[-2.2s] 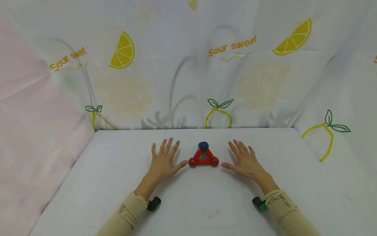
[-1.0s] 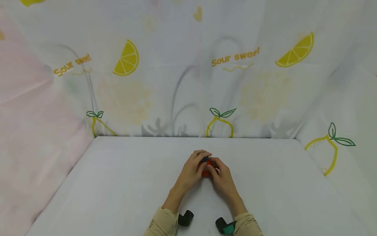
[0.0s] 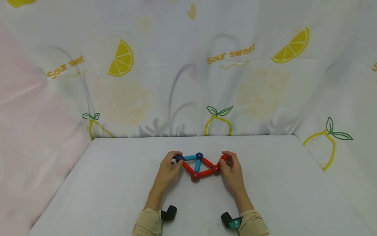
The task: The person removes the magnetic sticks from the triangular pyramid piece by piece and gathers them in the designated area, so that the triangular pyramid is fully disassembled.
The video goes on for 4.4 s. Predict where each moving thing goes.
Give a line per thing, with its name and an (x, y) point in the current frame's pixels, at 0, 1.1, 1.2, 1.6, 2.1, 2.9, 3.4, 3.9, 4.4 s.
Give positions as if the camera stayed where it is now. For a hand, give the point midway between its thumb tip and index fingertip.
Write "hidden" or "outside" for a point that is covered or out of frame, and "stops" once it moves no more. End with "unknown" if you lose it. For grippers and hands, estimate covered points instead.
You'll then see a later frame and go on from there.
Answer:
dark blue magnetic ball: (179, 159) (178, 168) (178, 168) (179, 169) (180, 171) (181, 163) (185, 146) stops
dark blue magnetic ball: (199, 156) (197, 159) (197, 161) hidden hidden (207, 161) stops
red magnetic ball: (195, 177) (198, 181) (198, 181) (199, 182) (201, 181) hidden hidden (208, 179) (207, 179)
red magnetic ball: (216, 169) hidden hidden hidden hidden (226, 173) (229, 170) stops
red magnetic stick: (188, 168) (188, 175) (188, 175) (188, 175) (190, 176) (194, 176) (197, 174) stops
light blue magnetic stick: (190, 157) (188, 164) (188, 164) (187, 166) (192, 164) (196, 164) (199, 163) stops
light blue magnetic stick: (197, 166) (197, 170) (197, 170) hidden hidden hidden hidden (209, 168) (208, 167)
red magnetic stick: (207, 163) (207, 165) hidden hidden hidden (217, 167) hidden hidden hidden
red magnetic stick: (222, 161) (228, 169) (228, 169) (228, 168) (232, 172) (236, 172) stops
left hand: (179, 158) (178, 169) (177, 169) (178, 170) (180, 171) (181, 163) (183, 145) (181, 149) (199, 178)
right hand: (219, 157) (198, 161) (190, 164) (183, 167) (186, 164) (190, 177) (197, 175) (202, 181) (201, 181)

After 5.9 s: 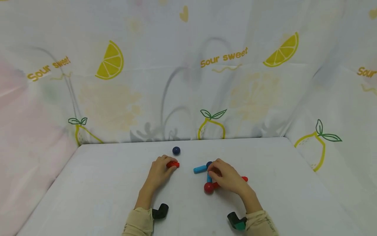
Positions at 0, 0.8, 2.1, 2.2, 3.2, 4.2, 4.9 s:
dark blue magnetic ball: (210, 165) (207, 169) (205, 170) (205, 170) (196, 177) (191, 175) (187, 150)
red magnetic ball: (209, 188) (208, 192) (206, 194) (206, 194) (204, 202) hidden (209, 193)
light blue magnetic stick: (200, 169) (198, 173) (174, 170) stops
light blue magnetic stick: (209, 177) (207, 179) (205, 181) (205, 181) (199, 189) stops
red magnetic stick: (216, 185) (216, 188) (215, 189) (215, 189) (210, 194) hidden hidden
red magnetic stick: (244, 179) (240, 179) (240, 180) (240, 180) (230, 176) stops
left hand: (173, 165) (191, 170) (174, 171) (173, 172) (194, 177) (189, 177) (185, 151)
right hand: (205, 174) (204, 168) (205, 170) (205, 171) (198, 178) (192, 190) (199, 197)

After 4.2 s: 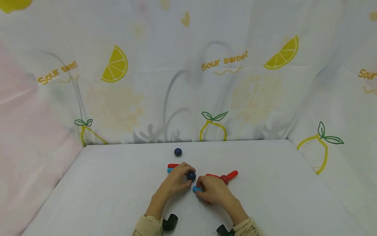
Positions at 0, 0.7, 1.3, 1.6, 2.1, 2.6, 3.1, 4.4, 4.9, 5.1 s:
dark blue magnetic ball: (191, 176) (191, 150) (186, 146) stops
red magnetic ball: hidden (210, 194) (206, 187) (205, 184) (205, 183) (205, 184) (204, 184) (197, 148) stops
light blue magnetic stick: (197, 190) (200, 191) (199, 185) (194, 184) (186, 181) (174, 173) stops
red magnetic stick: hidden hidden hidden hidden hidden hidden (213, 180) (209, 182) (206, 183) (206, 185)
red magnetic stick: (213, 176) (212, 176) (214, 171) (216, 170) (218, 169) (217, 170) (216, 168) (211, 169) (207, 171) (209, 174)
left hand: (190, 178) (186, 152) (196, 174) (193, 184) (184, 184) (173, 175) (180, 175) (197, 150) (196, 150) (201, 159)
right hand: (193, 190) (200, 197) (196, 189) (196, 186) (198, 185) (198, 186) (206, 182) (202, 184) (197, 185) (202, 179)

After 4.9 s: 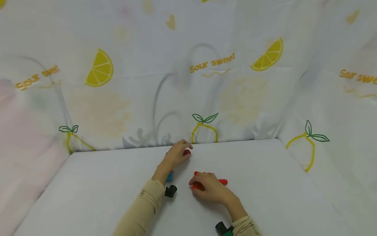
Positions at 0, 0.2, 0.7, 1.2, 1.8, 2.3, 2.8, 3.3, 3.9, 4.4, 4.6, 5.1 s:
red magnetic stick: (197, 186) (197, 189) (197, 189) (192, 180) (187, 180) (168, 178) (164, 181) (162, 181) stops
red magnetic stick: (198, 174) (200, 177) (197, 177) (193, 172) (194, 173) (192, 175) (193, 177) (191, 180) (191, 185) (173, 182) (167, 183) (165, 185)
red magnetic stick: (222, 182) (220, 179) (216, 174) (212, 176) (209, 178) (209, 178) (210, 179) stops
left hand: (187, 153) (192, 162) (194, 179) (190, 183) (186, 182) (166, 180) (162, 183) (183, 180) (190, 189) (171, 186) (165, 187) (162, 188)
right hand: (188, 189) (193, 183) (194, 193) (202, 186) (198, 179) (199, 180) (199, 181) (198, 182) (198, 181) (198, 180) (199, 180) (201, 182)

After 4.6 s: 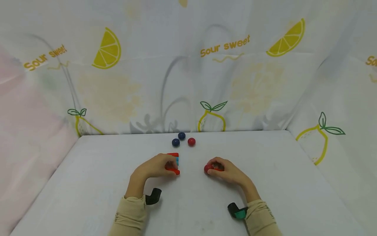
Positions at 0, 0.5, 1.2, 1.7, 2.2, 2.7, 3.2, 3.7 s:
red magnetic ball: (208, 169) (209, 171) (203, 169) (206, 169) (203, 144) stops
red magnetic stick: (174, 170) (171, 172) (167, 174) stops
red magnetic stick: (217, 170) (218, 171) (214, 171) (216, 171) (216, 171) (216, 172) (215, 172) (203, 173)
left hand: (172, 174) (169, 175) (202, 171) (204, 169) (201, 144) (201, 143) (195, 165) (197, 175)
right hand: (205, 169) (207, 171) (208, 173) (210, 173) (210, 173) (210, 174) (216, 174) (205, 176)

